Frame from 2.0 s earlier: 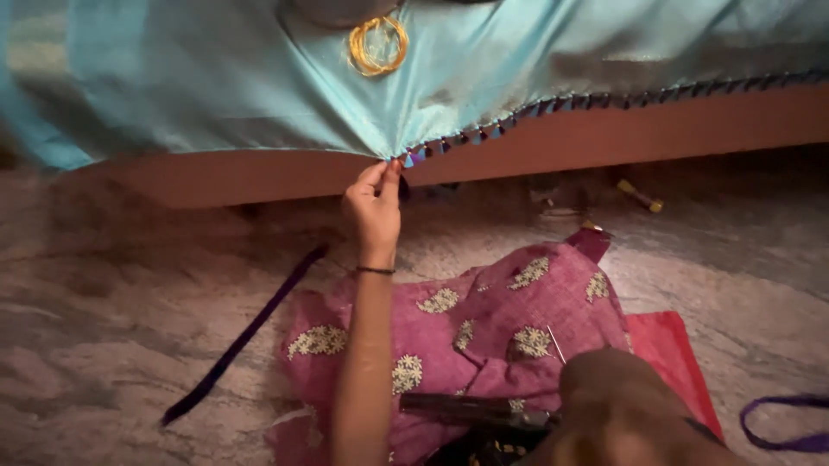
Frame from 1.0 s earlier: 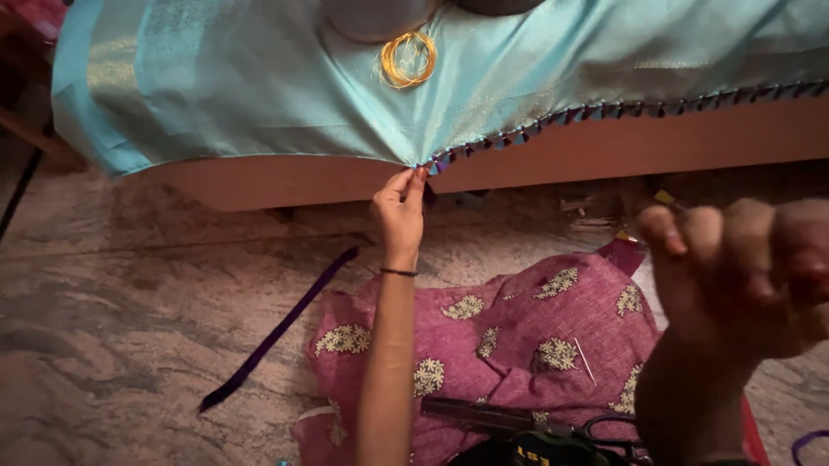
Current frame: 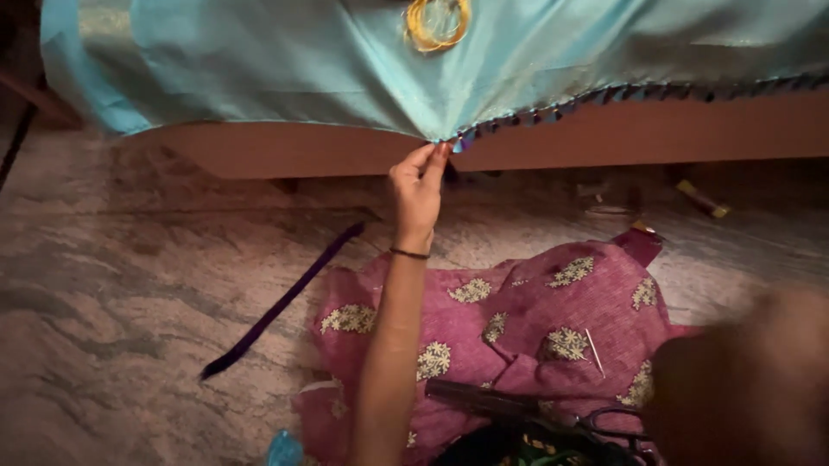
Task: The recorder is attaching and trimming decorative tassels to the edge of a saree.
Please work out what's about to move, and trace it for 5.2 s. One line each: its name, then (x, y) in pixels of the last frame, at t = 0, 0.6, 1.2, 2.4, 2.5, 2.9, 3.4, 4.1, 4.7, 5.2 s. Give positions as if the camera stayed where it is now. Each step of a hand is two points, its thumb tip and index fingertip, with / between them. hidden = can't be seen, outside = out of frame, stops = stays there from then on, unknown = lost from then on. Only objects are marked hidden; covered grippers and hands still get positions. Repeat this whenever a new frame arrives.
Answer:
blue and purple tassel thread bundle: (449, 171) (461, 172) (460, 170) (467, 189) (472, 187) hidden hidden hidden (476, 186) (468, 189)
left hand: (444, 143)/(447, 139) (454, 145)/(467, 140) (456, 144)/(470, 142) (458, 165)/(464, 157) (460, 165)/(467, 159) (461, 167)/(455, 163) (462, 170)/(456, 163) (460, 169)/(458, 161) (464, 166)/(464, 160) (459, 165)/(468, 164)
right hand: (707, 319)/(696, 337) (472, 137)/(469, 129) (480, 137)/(467, 136) (475, 169)/(463, 153) (478, 168)/(467, 151) (484, 160)/(466, 157) (457, 166)/(448, 157) (477, 157)/(461, 145) (477, 170)/(463, 152) (473, 170)/(468, 155)

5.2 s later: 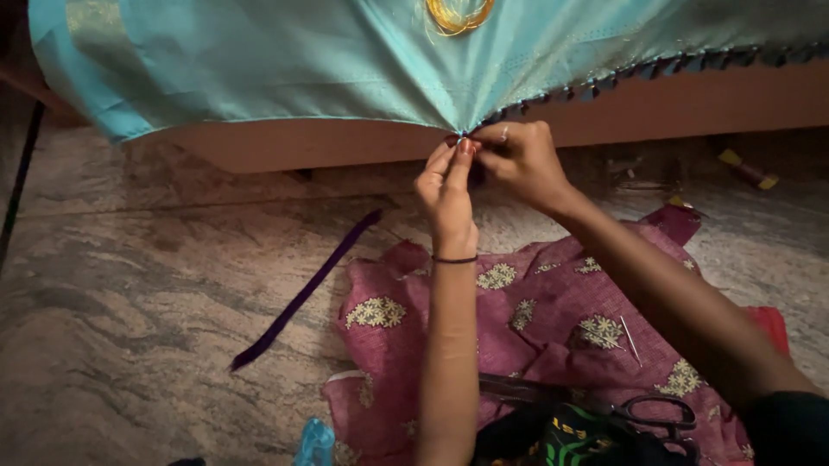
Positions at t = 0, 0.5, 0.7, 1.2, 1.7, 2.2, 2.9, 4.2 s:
blue and purple tassel thread bundle: (477, 171) (463, 176) (471, 178) (475, 172) (463, 157) (472, 162) hidden (485, 151)
left hand: (467, 146)/(476, 144) (472, 160)/(463, 150) (465, 155)/(463, 155) (467, 151)/(465, 155) (471, 153)/(456, 151) (456, 144)/(454, 138) (466, 143)/(459, 135) (479, 135)/(476, 127)
right hand: (481, 150)/(476, 135) (483, 164)/(473, 141) (498, 153)/(489, 138) (488, 130)/(487, 129) (478, 137)/(477, 140) (486, 141)/(484, 146) (481, 142)/(479, 127) (497, 127)/(495, 114)

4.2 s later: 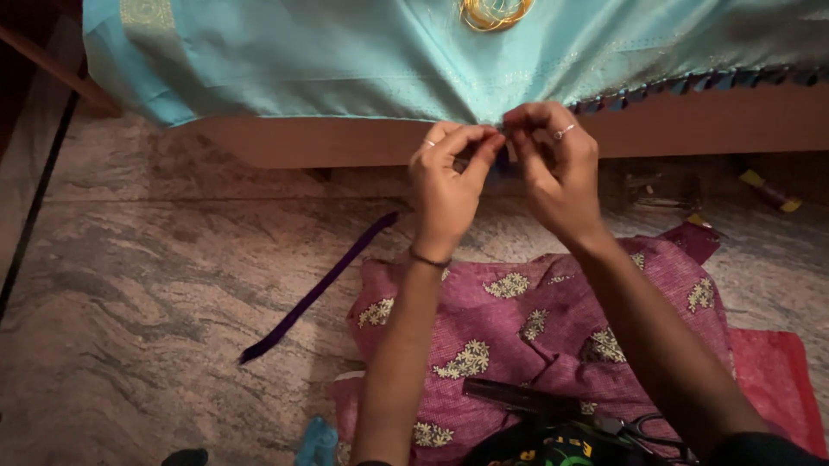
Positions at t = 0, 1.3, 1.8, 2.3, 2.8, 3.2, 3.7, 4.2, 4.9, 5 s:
large black-handled scissors: (614, 427) (614, 427) (614, 427) (614, 427) (614, 427) (610, 424) (611, 403) (617, 260) (602, 245) (602, 245)
blue and purple tassel thread bundle: (503, 155) (504, 156) (518, 170) (506, 170) (489, 154) (489, 151) (481, 138) (489, 136) (487, 144) (485, 141)
left hand: (498, 139)/(494, 131) (479, 130)/(473, 134) (517, 121)/(522, 144) (497, 142)/(505, 144) (517, 150)/(474, 147) (467, 133)/(464, 141) (460, 133)/(468, 136) (466, 141)/(471, 145) stops
right hand: (516, 132)/(515, 119) (533, 136)/(537, 128) (539, 123)/(540, 116) (534, 138)/(537, 134) (597, 388)/(562, 351) (645, 444)/(617, 432) (692, 428)/(679, 407) (642, 288)/(634, 291) (617, 267)/(626, 278) (621, 267)/(629, 277)

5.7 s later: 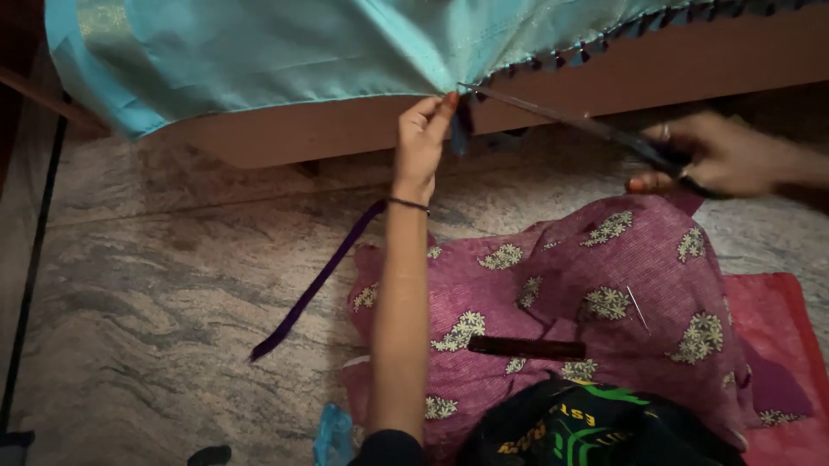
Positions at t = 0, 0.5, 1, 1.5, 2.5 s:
large black-handled scissors: (598, 129) (591, 105) (567, 102) (570, 100) (574, 104)
left hand: (454, 99)/(465, 103) (455, 118)/(470, 114) (460, 122)/(471, 123) (463, 120)/(472, 120) (463, 120)/(465, 127)
right hand: (636, 192)/(659, 178) (648, 163)/(659, 130) (651, 121)/(639, 98) (628, 148)/(660, 107) (643, 140)/(662, 116)

